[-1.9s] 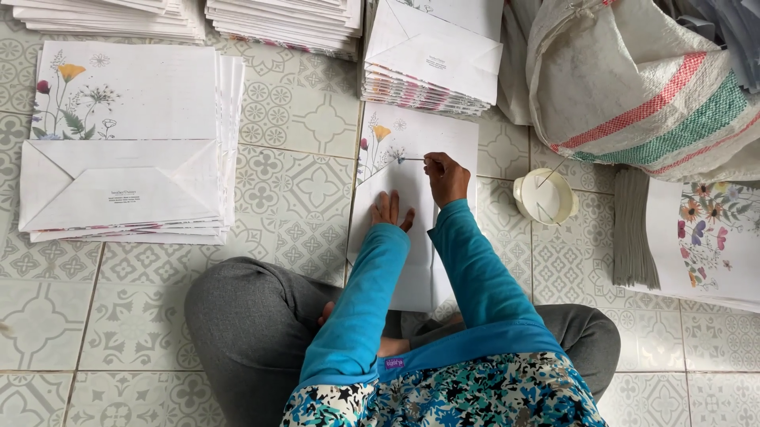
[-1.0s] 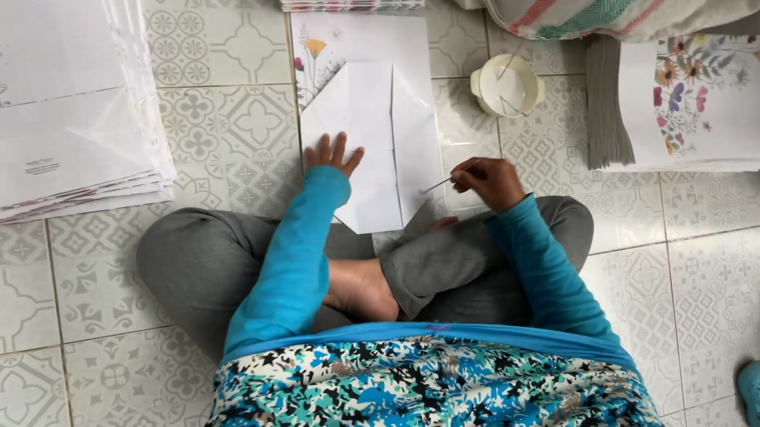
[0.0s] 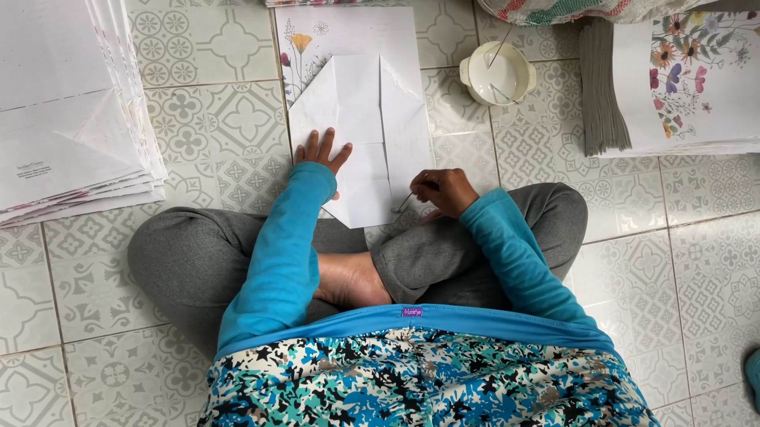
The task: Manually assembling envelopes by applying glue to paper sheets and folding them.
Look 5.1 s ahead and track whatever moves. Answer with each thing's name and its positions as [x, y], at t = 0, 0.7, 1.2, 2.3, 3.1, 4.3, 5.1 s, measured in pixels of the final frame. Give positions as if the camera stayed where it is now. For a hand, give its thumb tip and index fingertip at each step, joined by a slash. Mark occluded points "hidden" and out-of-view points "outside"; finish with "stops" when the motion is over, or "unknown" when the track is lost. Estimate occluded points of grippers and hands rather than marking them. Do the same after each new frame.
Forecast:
thin glue brush: [407, 199] [422, 186] [421, 185] [343, 207] [346, 220] [376, 212] [398, 219]
right hand: [416, 188]/[415, 191] [433, 181]/[427, 176] [433, 178]/[427, 171] [358, 207]/[350, 209] [370, 228]/[359, 230] [395, 204]/[392, 200] [422, 209]/[417, 210]

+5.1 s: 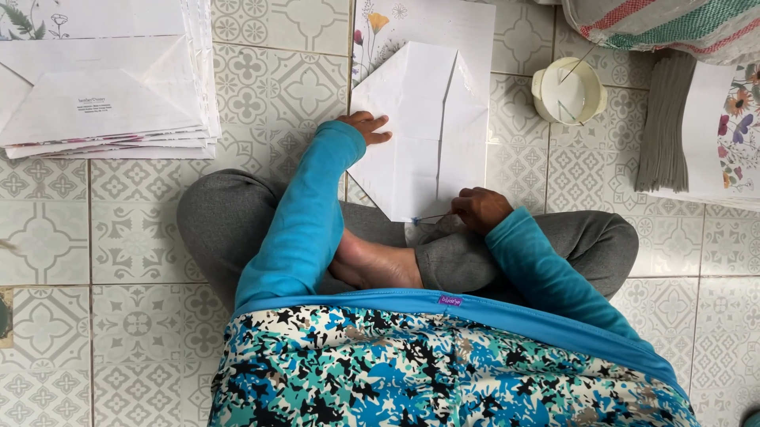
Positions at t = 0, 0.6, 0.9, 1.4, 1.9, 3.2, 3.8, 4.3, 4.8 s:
thin glue brush: [433, 216] [441, 212] [430, 214] [464, 201] [570, 122] [557, 141] stops
white floral paper bag: [420, 104] [420, 104] [420, 104] [420, 104] [420, 104] [409, 115] [413, 113] [412, 102] [406, 90]
left hand: [349, 143]/[386, 137] [348, 142]/[387, 138] [348, 144]/[387, 138] [353, 143]/[390, 137] [369, 131]/[386, 110] [347, 135]/[376, 115] [391, 146]/[376, 101] [366, 163]/[384, 127] [366, 168]/[380, 140]
right hand: [461, 210]/[455, 210] [468, 208]/[463, 208] [456, 209]/[452, 209] [488, 199]/[484, 197] [591, 138]/[589, 129] [470, 144]/[448, 130] [463, 234]/[441, 221] [397, 174]/[394, 143] [393, 162]/[399, 128]

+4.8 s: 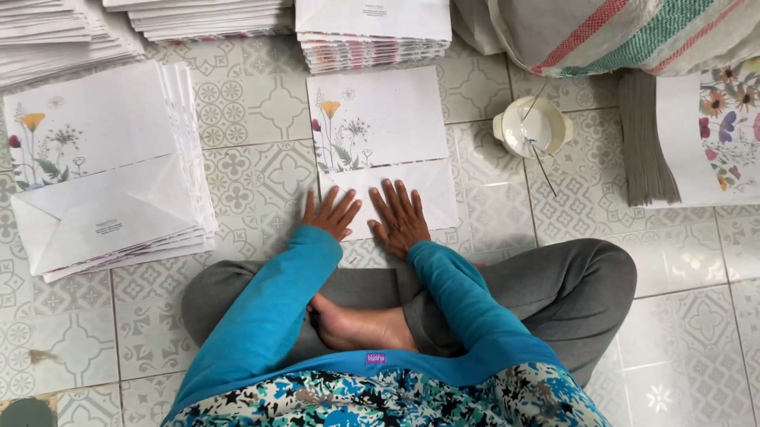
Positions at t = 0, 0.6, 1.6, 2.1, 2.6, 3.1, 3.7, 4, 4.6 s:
white floral paper bag: [382, 152] [382, 152] [378, 160] [411, 55] outside outside stops
white floral paper bag: [97, 166] [97, 166] [97, 166] [97, 166] [97, 166] [97, 166] [97, 166] [97, 166] [132, 190]
left hand: [351, 229]/[359, 202] [394, 222]/[398, 189] [317, 236]/[329, 201] [324, 152]/[296, 114] [328, 2]/outside [278, 28]/outside [178, 184]/[141, 170] [132, 233]/[98, 230] [93, 264]/[70, 268]
right hand: [372, 221]/[372, 190] [401, 195]/[402, 167] [422, 209]/[449, 192] [512, 144]/[541, 114] outside outside [359, 27]/outside [327, 36]/[316, 1] [216, 208]/[230, 189]

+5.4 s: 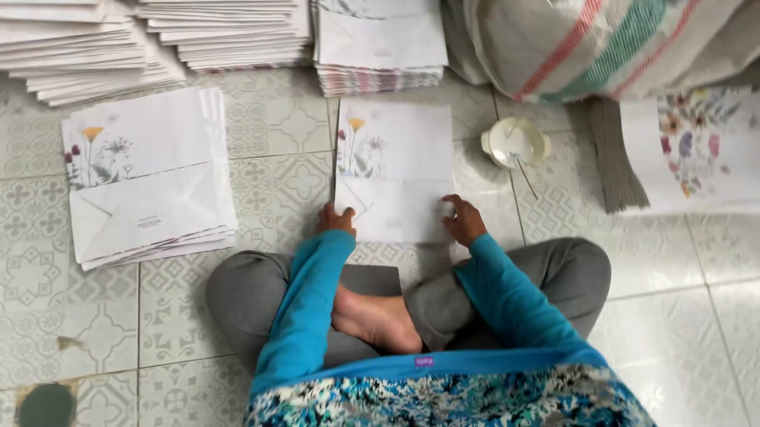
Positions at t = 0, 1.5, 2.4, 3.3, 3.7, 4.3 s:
thin glue brush: [525, 177] [516, 176] [521, 161] [520, 164] [403, 153] [367, 161]
white floral paper bag: [394, 172] [386, 187] stops
left hand: [354, 229]/[351, 215] [369, 228]/[388, 186] [368, 223]/[385, 187] [367, 226]/[385, 187] [380, 219]/[382, 189] [386, 221]/[381, 191]
right hand: [445, 217]/[444, 198] [517, 186]/[533, 185] [533, 161]/[529, 156] [531, 168]/[529, 164] [409, 158]/[408, 152] [367, 163]/[363, 158]

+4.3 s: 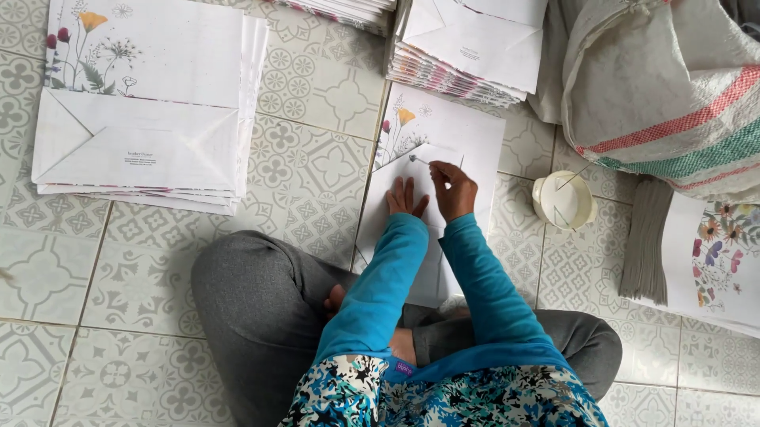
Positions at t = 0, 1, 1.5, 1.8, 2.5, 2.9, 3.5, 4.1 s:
thin glue brush: [427, 164] [414, 170] [490, 157] [508, 193] [507, 191] [493, 169] [594, 209] [600, 226]
left hand: [421, 232]/[426, 198] [422, 234]/[426, 200] [421, 232]/[429, 199] [414, 232]/[432, 197] [410, 231]/[435, 196] [410, 230]/[434, 196] [412, 228]/[433, 200] [394, 267]/[402, 216]
right hand: [435, 171]/[433, 163] [426, 175]/[422, 168] [509, 161]/[507, 157] [521, 187]/[520, 188] [518, 187]/[517, 188] [503, 165]/[500, 166] [612, 214]/[613, 209] [611, 227]/[607, 227]

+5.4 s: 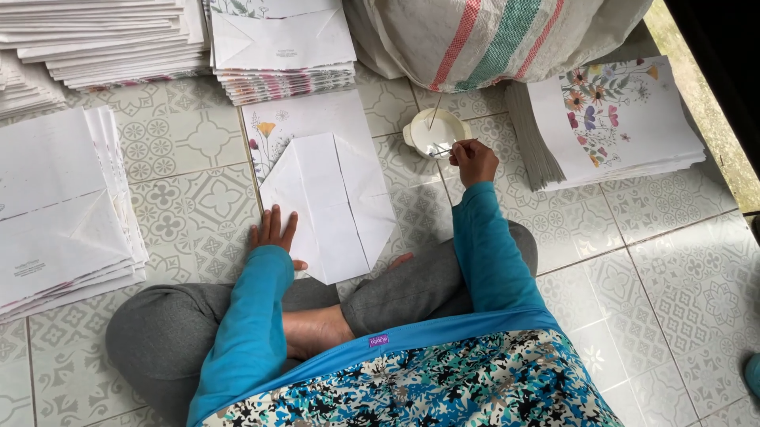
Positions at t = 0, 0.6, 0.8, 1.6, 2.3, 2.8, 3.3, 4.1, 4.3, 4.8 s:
thin glue brush: [445, 152] [416, 178] [385, 221] [383, 228] [379, 234] [363, 253] [330, 263] [347, 264] [345, 259] [315, 265]
left hand: [306, 264]/[293, 213] [306, 262]/[294, 211] [306, 265]/[293, 214] [306, 265]/[293, 213] [306, 265]/[292, 214] [306, 267]/[291, 216] [303, 268]/[291, 215] [301, 264]/[295, 217] [300, 261]/[297, 216] [270, 250]/[301, 217]
right hand: [457, 144]/[454, 148] [429, 169]/[428, 173] [390, 212]/[395, 216] [388, 217]/[390, 221] [382, 226]/[384, 227] [365, 248]/[368, 250] [330, 264]/[329, 262] [347, 260]/[344, 260] [352, 254]/[348, 252] [325, 258]/[317, 258]

